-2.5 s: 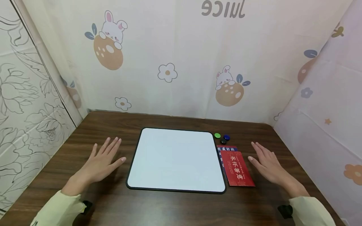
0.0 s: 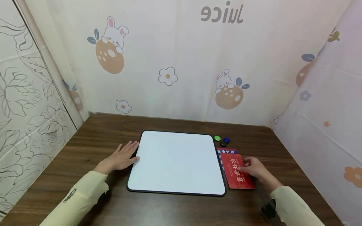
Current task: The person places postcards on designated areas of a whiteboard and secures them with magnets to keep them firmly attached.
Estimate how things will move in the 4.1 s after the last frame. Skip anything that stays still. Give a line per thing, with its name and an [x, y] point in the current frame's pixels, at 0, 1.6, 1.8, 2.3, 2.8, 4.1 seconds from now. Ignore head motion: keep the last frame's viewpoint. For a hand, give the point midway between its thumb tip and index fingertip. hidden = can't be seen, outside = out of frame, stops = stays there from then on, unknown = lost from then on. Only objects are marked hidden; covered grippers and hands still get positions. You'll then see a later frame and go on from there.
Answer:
red postcard with large calligraphy: [237, 171] [237, 169] [238, 170] [238, 168] [234, 166] [218, 162]
right hand: [249, 165] [250, 163] [251, 162] [252, 161] [248, 160] [231, 155]

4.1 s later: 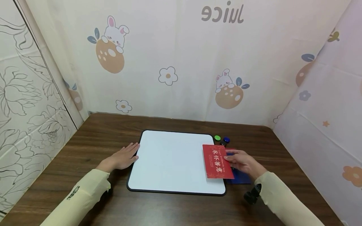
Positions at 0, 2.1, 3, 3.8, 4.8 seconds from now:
red postcard with large calligraphy: [218, 161] [207, 164] stops
right hand: [231, 155] [221, 157] [221, 158] [220, 158] [227, 143]

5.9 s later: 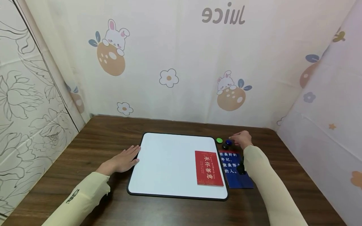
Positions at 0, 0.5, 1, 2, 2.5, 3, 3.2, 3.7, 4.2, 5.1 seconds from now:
blue round magnet: [228, 142] [228, 142] [229, 142] [228, 140] [221, 141] [215, 143] [213, 144] [208, 147] [206, 150] [205, 151]
right hand: [238, 138] [238, 141] [238, 141] [237, 139] [229, 139] [223, 141] [220, 142] [215, 144] [212, 148] [211, 150]

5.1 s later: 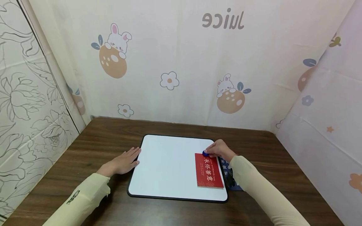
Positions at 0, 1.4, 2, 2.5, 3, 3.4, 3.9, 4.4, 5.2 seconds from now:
blue postcard with white text: [225, 168] [225, 168] [225, 168] [225, 168] [225, 168] [225, 168] [225, 168] [238, 177] [239, 175]
right hand: [211, 152] [213, 151] [222, 151] [232, 153] [238, 157] [244, 159] [247, 163] stops

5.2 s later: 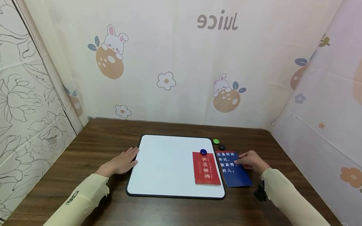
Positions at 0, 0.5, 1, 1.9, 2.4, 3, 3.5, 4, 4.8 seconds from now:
blue postcard with white text: [233, 168] [234, 168] [235, 167] [227, 165] [218, 162] [211, 162] [203, 163] [196, 165] [185, 164]
right hand: [245, 162] [246, 160] [247, 158] [238, 156] [231, 154] [225, 153] [217, 154] [209, 156] [199, 154]

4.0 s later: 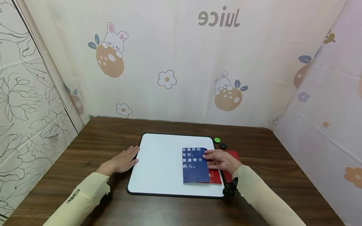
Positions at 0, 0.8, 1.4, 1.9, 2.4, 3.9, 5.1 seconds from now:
blue postcard with white text: [196, 164] [185, 163] [182, 164] stops
right hand: [210, 155] [199, 154] [196, 154] [196, 154] [196, 156] [194, 157] [218, 140]

